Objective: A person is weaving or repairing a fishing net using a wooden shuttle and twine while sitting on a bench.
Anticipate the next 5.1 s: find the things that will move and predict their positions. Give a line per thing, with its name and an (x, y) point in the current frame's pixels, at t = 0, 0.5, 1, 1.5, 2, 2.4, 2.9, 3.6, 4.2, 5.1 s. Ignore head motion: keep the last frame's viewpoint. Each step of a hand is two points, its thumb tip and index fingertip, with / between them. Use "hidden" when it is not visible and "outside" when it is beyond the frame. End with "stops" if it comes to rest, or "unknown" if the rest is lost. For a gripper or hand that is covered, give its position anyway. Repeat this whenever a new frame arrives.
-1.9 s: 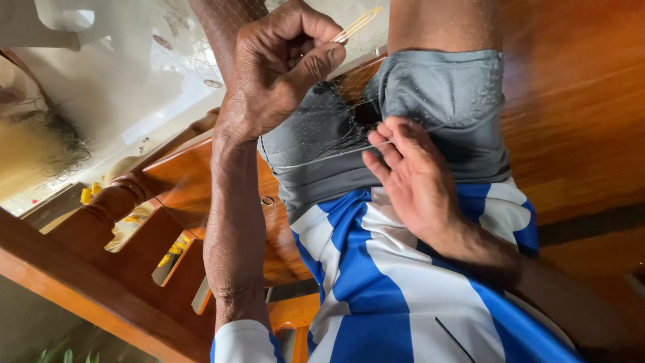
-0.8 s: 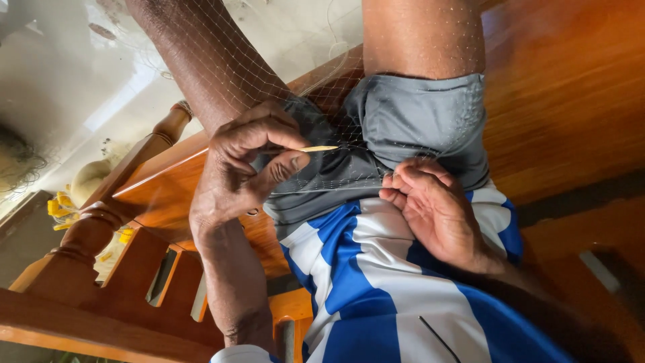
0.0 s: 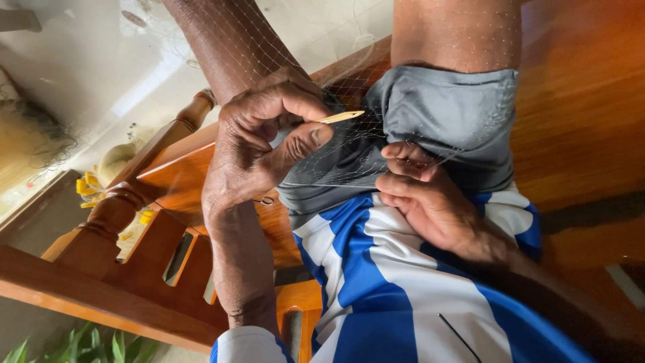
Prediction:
wooden netting shuttle: (333, 119) (364, 130) (455, 92) (347, 119) (350, 145) (345, 146) (345, 155) (336, 73) (308, 99) (289, 221)
fine mesh fishing net: (348, 96) (352, 88) (411, 151) (342, 88) (348, 99) (346, 104) (344, 108) (359, 130) (363, 129) (346, 120)
left hand: (331, 128)/(329, 122) (357, 134)/(363, 129) (456, 99)/(444, 103) (359, 135)/(321, 162) (344, 159)/(333, 178) (346, 163)/(328, 178) (350, 171)/(324, 190) (373, 94)/(353, 119) (353, 126)/(327, 156) (308, 228)/(299, 199)
right hand: (383, 186)/(388, 154) (358, 176)/(364, 174) (360, 173)/(369, 171) (361, 171)/(365, 168) (362, 178)/(364, 173) (355, 178)/(360, 166) (361, 174)/(364, 172) (360, 172)/(361, 168) (359, 174)/(360, 171) (361, 169)/(361, 163)

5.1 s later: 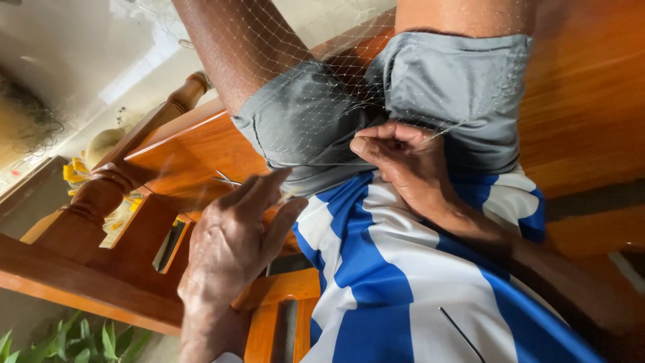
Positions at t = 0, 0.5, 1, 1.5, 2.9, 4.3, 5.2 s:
wooden netting shuttle: (280, 196) (285, 247) (304, 259) hidden (332, 102) (303, 108) (326, 121)
fine mesh fishing net: (343, 91) (342, 85) (345, 86) (348, 87) (331, 74) (342, 79) (342, 77)
left hand: (300, 203)/(291, 173) (295, 235)/(313, 223) (299, 243)/(331, 231) (289, 191)/(293, 181) (348, 139)/(341, 146) (334, 135)/(331, 146) (335, 146)/(342, 151)
right hand: (357, 144)/(357, 138) (357, 142)/(357, 137) (357, 148)/(365, 139) (432, 147)/(424, 149) (421, 148)/(416, 159) (420, 139)/(416, 146) (416, 162)/(421, 148)

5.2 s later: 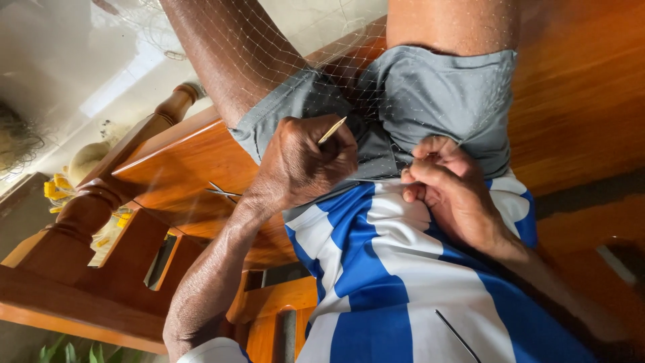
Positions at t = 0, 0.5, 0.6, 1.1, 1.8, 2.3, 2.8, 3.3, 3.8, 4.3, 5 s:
wooden netting shuttle: (330, 132) (313, 134) (316, 137) (321, 144) (328, 180) (337, 193) (492, 259) (517, 281) (512, 300) (500, 300) (341, 133)
left hand: (339, 156)/(347, 161) (351, 157)/(347, 158) (350, 157)/(346, 158) (350, 151)/(349, 159) (334, 185)/(335, 160) (343, 182)/(347, 156) (457, 249)/(499, 214) (490, 253)/(512, 230) (483, 269)/(515, 259) (489, 255)/(521, 248) (374, 156)/(382, 158)
right hand: (416, 169)/(420, 155) (366, 168)/(357, 148) (364, 164)/(358, 152) (371, 162)/(363, 153) (365, 157)/(369, 161) (358, 173)/(362, 158) (353, 157)/(357, 156) (349, 160)/(354, 158) (350, 158)/(354, 160) (395, 166)/(409, 151) (416, 150)/(410, 156)

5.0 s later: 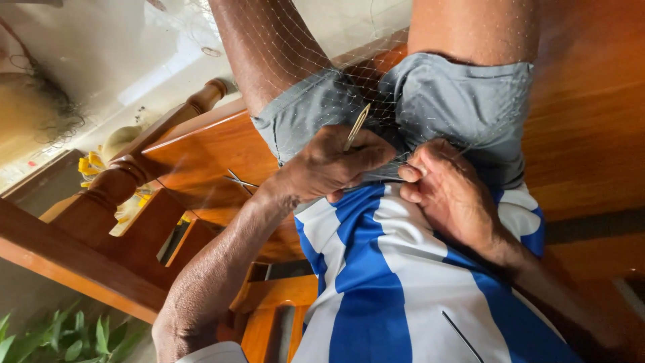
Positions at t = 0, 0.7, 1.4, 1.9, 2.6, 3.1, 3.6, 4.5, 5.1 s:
wooden netting shuttle: (356, 129) (326, 135) (323, 142) (328, 195) (373, 236) (381, 247) (410, 239) (320, 177) (320, 150)
fine mesh fishing net: (358, 91) (354, 90) (357, 94) (355, 102) (356, 102) (355, 105) (350, 103) (353, 104) (347, 107)
left hand: (385, 153)/(393, 157) (373, 154)/(375, 147) (369, 154)/(371, 153) (372, 200)/(375, 194) (403, 269)/(412, 262) (400, 289)/(416, 285) (425, 276)/(441, 275) (360, 177)/(367, 175) (365, 158)/(368, 160)
right hand: (427, 154)/(421, 158) (435, 156)/(427, 159) (428, 152)/(414, 143) (415, 167)/(408, 146) (399, 174)/(404, 142) (398, 193)/(409, 145) (406, 148)/(385, 152) (382, 167)/(384, 153) (392, 169)/(392, 160)

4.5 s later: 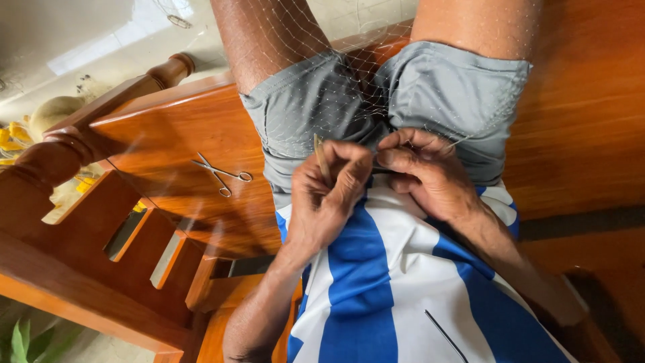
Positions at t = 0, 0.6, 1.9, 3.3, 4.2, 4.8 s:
wooden netting shuttle: (322, 161) (321, 132) (319, 136) (355, 207) (363, 137) (362, 134)
left hand: (367, 163)/(373, 161) (371, 143)/(372, 147) (365, 146)/(366, 153) (371, 212)/(395, 198) (348, 156)/(351, 158) (353, 158)/(353, 159)
right hand: (381, 157)/(381, 143) (390, 160)/(388, 151) (385, 150)/(385, 143) (388, 158)/(379, 157) (391, 122)/(396, 131) (402, 116)/(403, 124)

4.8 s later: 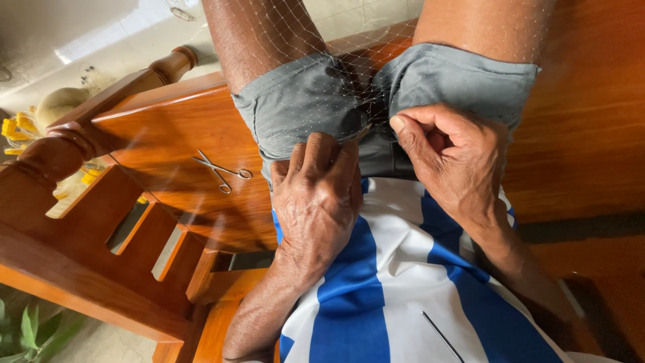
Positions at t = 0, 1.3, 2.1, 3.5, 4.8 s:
wooden netting shuttle: (359, 135) (382, 123) (387, 124) hidden hidden
fine mesh fishing net: (353, 81) (361, 73) (358, 69) (367, 88) (355, 90)
left hand: (349, 160)/(349, 161) (368, 137)/(369, 134) (383, 133)/(384, 124) (355, 188)/(345, 159) (400, 210)/(419, 210)
right hand: (399, 117)/(400, 126) (400, 131)/(403, 132) (378, 125)/(383, 136) (416, 149)/(411, 148) (384, 165)/(397, 133)

